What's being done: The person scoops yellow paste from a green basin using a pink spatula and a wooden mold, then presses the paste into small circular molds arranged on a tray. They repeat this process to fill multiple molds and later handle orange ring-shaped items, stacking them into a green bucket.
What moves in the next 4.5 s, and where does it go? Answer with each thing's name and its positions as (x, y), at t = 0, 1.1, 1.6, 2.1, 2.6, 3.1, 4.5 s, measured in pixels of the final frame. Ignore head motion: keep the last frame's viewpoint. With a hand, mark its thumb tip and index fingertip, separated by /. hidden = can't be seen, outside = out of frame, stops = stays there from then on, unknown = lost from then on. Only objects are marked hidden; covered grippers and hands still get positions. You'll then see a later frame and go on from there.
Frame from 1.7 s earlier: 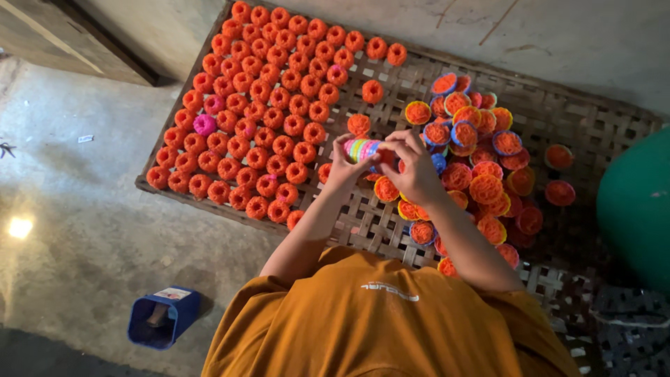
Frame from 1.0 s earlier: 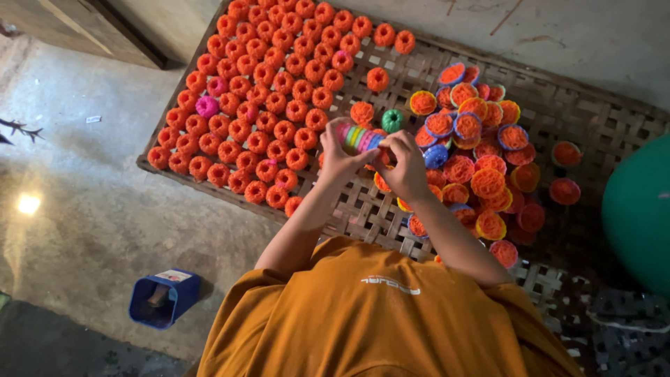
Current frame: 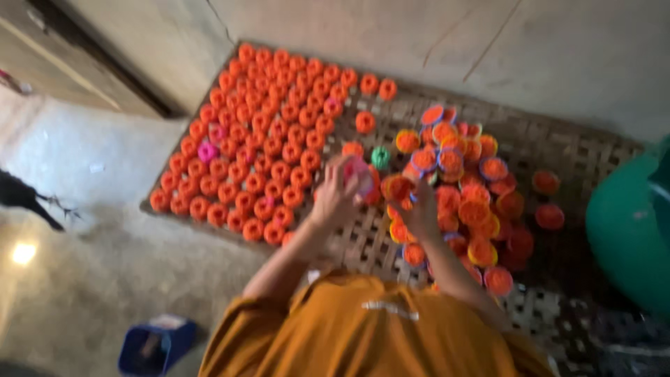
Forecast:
stack of colorful plastic molds: (357, 178) (324, 152) (327, 155) (356, 146) (455, 183) hidden (663, 174)
green plastic mold: (380, 157) (380, 157) (383, 122) (401, 142) hidden hidden (408, 172)
yellow plastic mold: (398, 188) (350, 157) (346, 156) (374, 146) (465, 201) hidden hidden
left hand: (362, 186)/(361, 160) (352, 169)/(313, 139) (342, 161)/(304, 144) (365, 159)/(327, 140) (459, 215)/(434, 150) (428, 172)/(432, 142) (390, 165)/(410, 166)
right hand: (386, 192)/(405, 167) (389, 170)/(393, 163) (376, 144)/(386, 118) (396, 145)/(407, 123) (481, 196)/(451, 164) unknown

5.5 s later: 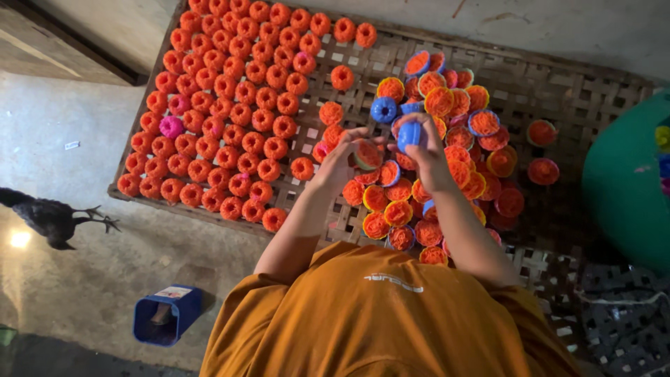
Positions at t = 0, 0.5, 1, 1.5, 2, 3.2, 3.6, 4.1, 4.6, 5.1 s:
green plastic mold: (365, 155) (369, 161) (340, 138) (346, 140) (342, 137) (371, 110) (352, 130) (372, 158) (350, 142) (649, 120)
blue plastic mold: (384, 110) (384, 110) (381, 110) (366, 110) (383, 138) hidden hidden hidden hidden hidden
blue plastic mold: (410, 136) (389, 158) (376, 148) (365, 140) (355, 133) hidden (359, 128) (380, 159) (360, 141) (668, 141)
left hand: (355, 139)/(367, 131) (358, 141)/(378, 141) (354, 141)/(338, 126) (336, 126)/(344, 122) (331, 127)/(347, 124) (378, 117)/(376, 90) (367, 130)/(360, 118) (377, 152)/(387, 141) (372, 150)/(364, 130) (406, 170)/(419, 128)
right hand: (401, 144)/(402, 125) (369, 172)/(368, 160) (394, 115)/(385, 101) (378, 122)/(368, 98) (377, 120)/(370, 116) (390, 183)/(395, 163) (388, 176)/(393, 149) (397, 173)/(398, 143) (395, 162)/(398, 144) (608, 142)/(645, 136)

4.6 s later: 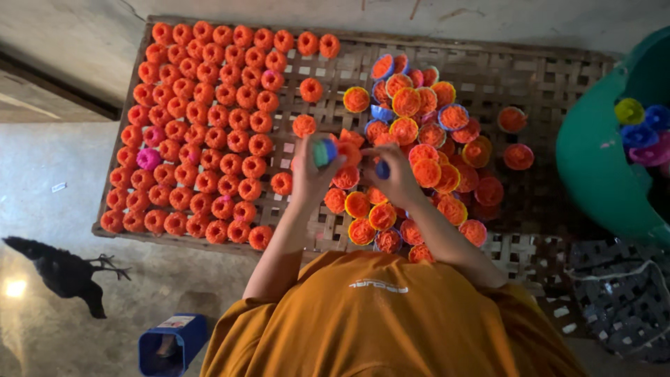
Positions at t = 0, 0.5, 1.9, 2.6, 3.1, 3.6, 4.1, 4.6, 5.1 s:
green plastic mold: (321, 153) (605, 96) hidden hidden hidden hidden hidden hidden hidden
blue plastic mold: (331, 151) (626, 115) hidden hidden hidden hidden hidden hidden hidden
stack of pink, yellow and blue molds: hidden hidden (350, 179) (345, 201) (336, 195) (357, 202) (354, 197) (319, 197) (342, 197)
yellow plastic mold: hidden hidden (354, 208) (354, 195) (343, 197) (338, 196) (332, 195) (325, 194) hidden
yellow plastic mold: hidden hidden (381, 219) (381, 219) (381, 219) (377, 195) (372, 191) (368, 187) (372, 215)
left hand: (343, 159)/(333, 140) (379, 174)/(385, 132) (335, 164)/(349, 157) (337, 185)/(355, 177) (341, 194)/(343, 177) (363, 220)/(362, 184) (356, 205)/(351, 164) (338, 202)/(309, 169) (337, 203)/(348, 170)
right hand: (369, 167)/(369, 149) (570, 122)/(605, 112) (364, 170)/(365, 163) (350, 214)/(354, 185) (359, 191)/(359, 185) (371, 202)/(379, 178) (370, 200)/(376, 177) (369, 199)/(379, 188) (361, 208)/(365, 191)

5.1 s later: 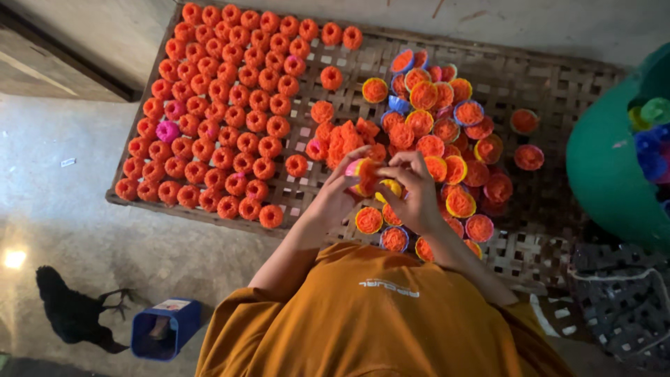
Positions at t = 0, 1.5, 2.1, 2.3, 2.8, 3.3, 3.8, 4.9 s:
stack of pink, yellow and blue molds: (359, 175) (374, 175) (345, 167) (342, 153) (339, 116) (339, 111) (336, 95) (348, 107)
yellow plastic mold: (374, 90) (374, 90) (374, 90) (370, 90) (348, 112) (346, 106) (344, 92) hidden
yellow plastic mold: (388, 191) (381, 170) (350, 164) (348, 150) hidden hidden hidden hidden
blue plastic mold: (402, 61) (402, 61) (402, 61) (402, 61) (402, 61) (402, 61) (393, 53) (373, 72)
left hand: (354, 179)/(366, 150) (365, 160)/(381, 151) (358, 171)/(347, 149) (354, 156)/(343, 138) (329, 112)/(340, 102) (341, 101)/(341, 96) (337, 84)/(325, 84) (353, 99)/(357, 96)
right hand: (376, 187)/(382, 171) (396, 164)/(392, 149) (393, 159)/(394, 154) (372, 116)/(380, 98) (347, 134)/(340, 85) (359, 105)/(359, 97) (383, 64)/(392, 43) (366, 114)/(362, 101)

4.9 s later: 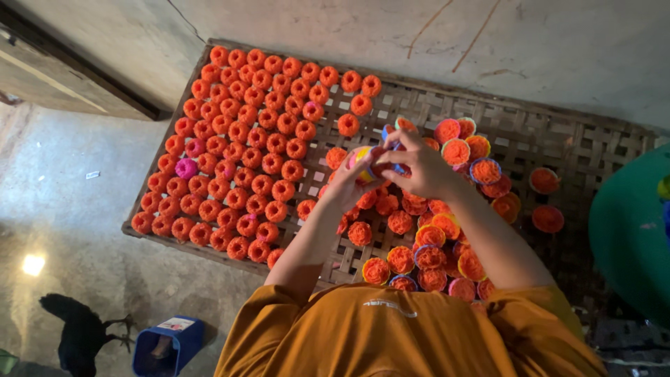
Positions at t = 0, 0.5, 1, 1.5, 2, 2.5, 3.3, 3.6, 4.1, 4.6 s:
stack of pink, yellow and blue molds: (362, 164) (353, 146) (372, 144) (360, 144) (351, 130) (368, 147) (349, 132) (365, 139) (349, 131) (372, 146)
blue plastic mold: (389, 138) (411, 132) (383, 146) (369, 145) (364, 132) hidden hidden hidden hidden hidden
pale green plastic mold: (404, 125) (404, 125) (403, 124) (402, 124) (401, 124) (401, 135) (413, 130) (398, 146) (405, 144) (387, 149)
left hand: (368, 156)/(373, 148) (370, 154)/(350, 127) (373, 142)/(371, 127) (373, 149)/(351, 130) (367, 138)/(329, 112) (369, 147)/(364, 134) (364, 136)/(340, 121) (378, 148)/(353, 126) (365, 138)/(335, 120) (380, 154)/(366, 136)
right hand: (381, 176)/(377, 163) (398, 134)/(400, 124) (381, 165)/(396, 117) (385, 150)/(390, 139) (398, 137)/(394, 112) (395, 153)/(395, 124) (394, 136)/(396, 128) (381, 147)/(385, 134) (393, 145)/(402, 118) (386, 161)/(393, 136)

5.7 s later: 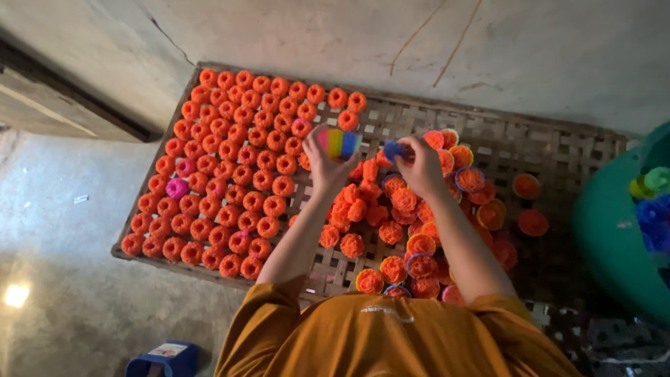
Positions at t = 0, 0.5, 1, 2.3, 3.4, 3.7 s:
stack of pink, yellow and blue molds: (339, 143) (365, 162) (341, 147) outside hidden hidden
pale green plastic mold: (357, 146) (368, 160) (349, 145) hidden hidden hidden
blue plastic mold: (394, 151) (379, 164) (359, 145) hidden hidden hidden
blue plastic mold: hidden hidden hidden (394, 174) (358, 169) (371, 173)
left hand: (358, 155)/(330, 126) (369, 165)/(352, 149) (355, 152)/(318, 133) (399, 191)/(399, 150) (371, 181)/(362, 149) (383, 180)/(377, 161)
right hand: (392, 156)/(396, 144) (386, 175)/(388, 164) (396, 147)/(392, 143) (466, 198)/(469, 184) (413, 184)/(417, 159) (420, 183)/(419, 169)

